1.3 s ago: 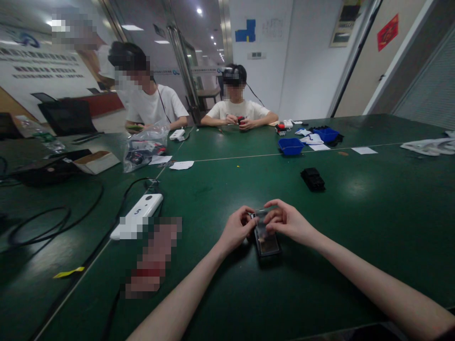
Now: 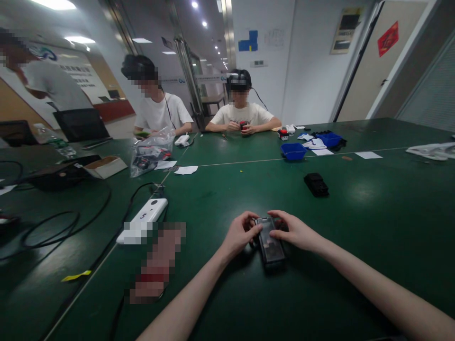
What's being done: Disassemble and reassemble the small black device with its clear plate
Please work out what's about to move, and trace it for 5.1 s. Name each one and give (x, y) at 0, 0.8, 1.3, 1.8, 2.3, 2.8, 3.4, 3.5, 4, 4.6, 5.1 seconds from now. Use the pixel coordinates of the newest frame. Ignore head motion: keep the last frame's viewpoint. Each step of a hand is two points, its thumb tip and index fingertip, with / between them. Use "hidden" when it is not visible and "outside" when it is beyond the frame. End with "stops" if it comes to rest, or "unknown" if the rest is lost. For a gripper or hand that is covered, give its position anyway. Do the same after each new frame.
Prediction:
small black device: (270, 243) (273, 235) (336, 204) (343, 207) (350, 210) stops
small black device: (316, 185) (316, 185) (316, 185) (316, 185) (313, 182) (313, 178) (260, 226) (261, 231) (263, 239) stops
clear plastic plate: hidden hidden hidden hidden hidden hidden (316, 187) (316, 187) (314, 186) (293, 203) (286, 215)
left hand: (264, 226)/(259, 221) (263, 223)/(257, 217) (264, 226)/(260, 224) (263, 226)/(260, 227) (263, 225)/(260, 227) (263, 225)/(261, 227) (251, 213)/(253, 210) (252, 214)/(254, 212) (255, 218)/(257, 218) stops
right hand: (270, 234)/(264, 216) (269, 223)/(265, 207) (332, 212)/(324, 196) (340, 208)/(331, 195) (310, 188)/(318, 173) (311, 183)/(320, 170) (269, 224)/(257, 218) (270, 221)/(260, 212) (300, 200)/(310, 188) (289, 207)/(289, 199) (284, 208)/(275, 197)

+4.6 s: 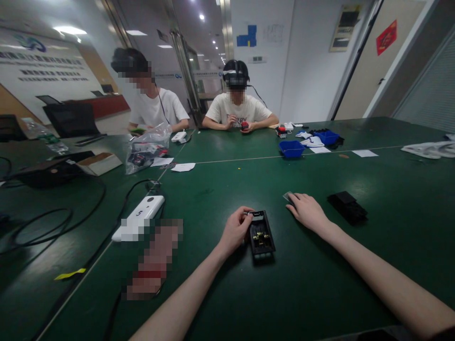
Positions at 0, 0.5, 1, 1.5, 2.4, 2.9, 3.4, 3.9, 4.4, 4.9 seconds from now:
small black device: (347, 206) (347, 206) (347, 206) (347, 206) (347, 206) (347, 206) (347, 206) (347, 206) (324, 212) (302, 218)
small black device: (262, 236) (264, 237) (264, 239) (265, 239) (265, 236) (260, 227) (295, 185) (309, 180) stops
clear plastic plate: (291, 200) (284, 212) (264, 230) (265, 232) (265, 234) (260, 225) (292, 187) hidden hidden hidden
right hand: (287, 205)/(287, 196) (282, 205)/(273, 194) (263, 229)/(265, 208) (263, 232)/(263, 212) (262, 228)/(260, 209) (263, 232)/(258, 203) (299, 194)/(295, 180) (314, 192)/(306, 186) (322, 189)/(326, 181) (328, 186)/(332, 187)

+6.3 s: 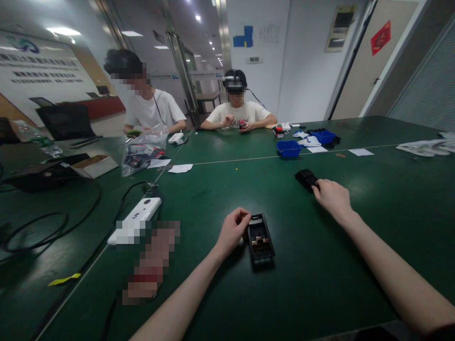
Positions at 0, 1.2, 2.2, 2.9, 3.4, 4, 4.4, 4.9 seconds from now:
clear plastic plate: hidden (284, 223) (259, 235) (260, 234) (260, 235) (259, 236) (260, 238) (261, 234)
right hand: (311, 187)/(316, 189) (278, 209)/(271, 208) (261, 226)/(260, 209) (261, 226)/(258, 211) (261, 228)/(256, 212) (262, 230)/(257, 215) (262, 229)/(256, 216) (261, 223)/(258, 217)

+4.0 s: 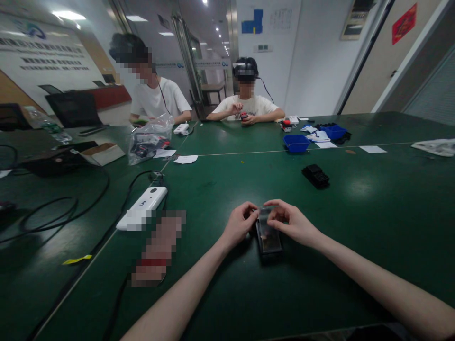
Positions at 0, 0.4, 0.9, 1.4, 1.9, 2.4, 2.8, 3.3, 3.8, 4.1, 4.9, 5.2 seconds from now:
small black device: (269, 236) (269, 235) (269, 229) (272, 217) (333, 192) (342, 196) (350, 200) stops
small black device: (316, 175) (316, 175) (316, 175) (316, 175) (316, 175) (316, 175) (313, 173) (287, 185) (264, 215) (263, 217) (264, 227) (263, 229)
clear plastic plate: (268, 229) (268, 231) (268, 227) (270, 216) hidden hidden hidden hidden hidden hidden hidden hidden
clear plastic plate: hidden hidden hidden hidden hidden hidden hidden (321, 180) (321, 180) (321, 180) (318, 180) (290, 193)
left hand: (261, 211)/(259, 215) (259, 208)/(259, 213) (261, 212)/(256, 211) (262, 210)/(255, 206) (261, 209)/(257, 211) (262, 210)/(258, 213) (261, 210)/(258, 214) (260, 209)/(258, 206) (252, 204)/(250, 196) (253, 205)/(252, 198) (257, 209)/(257, 206) (257, 210)/(258, 207)
right hand: (268, 223)/(263, 208) (269, 223)/(262, 209) (268, 217)/(263, 210) (270, 216)/(265, 195) (334, 203)/(322, 189) (328, 197)/(328, 183) (313, 180)/(322, 169) (290, 188)/(288, 178) (273, 207)/(263, 210) (269, 213)/(259, 214) (296, 190)/(298, 178) (282, 205)/(279, 196)

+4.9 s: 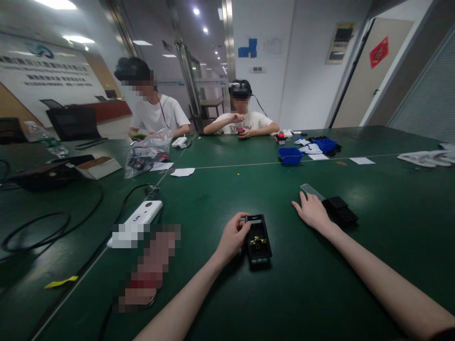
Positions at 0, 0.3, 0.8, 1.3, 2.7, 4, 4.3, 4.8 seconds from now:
small black device: (258, 241) (258, 242) (261, 242) (262, 242) (264, 242) (262, 239) (258, 227) (295, 188)
clear plastic plate: (311, 192) (284, 206) (271, 218) (274, 219) (263, 233) (262, 237) (258, 227) (292, 190)
right hand: (291, 201)/(293, 190) (277, 217)/(275, 208) (274, 223)/(269, 215) (273, 212)/(270, 197) (261, 236)/(258, 214) (259, 232)/(258, 214) (259, 234)/(255, 209) (298, 196)/(295, 188)

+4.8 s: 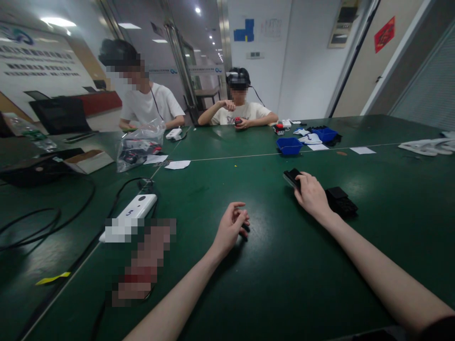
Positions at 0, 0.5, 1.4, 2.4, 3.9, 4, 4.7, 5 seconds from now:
small black device: (341, 201) (341, 201) hidden (260, 236) (260, 241) stops
small black device: (294, 179) (306, 179) (312, 180) stops
clear plastic plate: hidden hidden hidden (334, 203) (275, 216) (272, 216) (259, 233) (259, 235)
left hand: (248, 211)/(245, 206) (249, 213)/(249, 211) (250, 214)/(250, 213) (251, 216)/(253, 216) (252, 216)/(252, 220) stops
right hand: (296, 188)/(294, 179) (309, 187)/(304, 182) (325, 192)/(333, 191) (263, 214)/(259, 219) (273, 206)/(267, 194) (270, 208)/(269, 195) (257, 227)/(260, 209) (257, 228)/(258, 211)

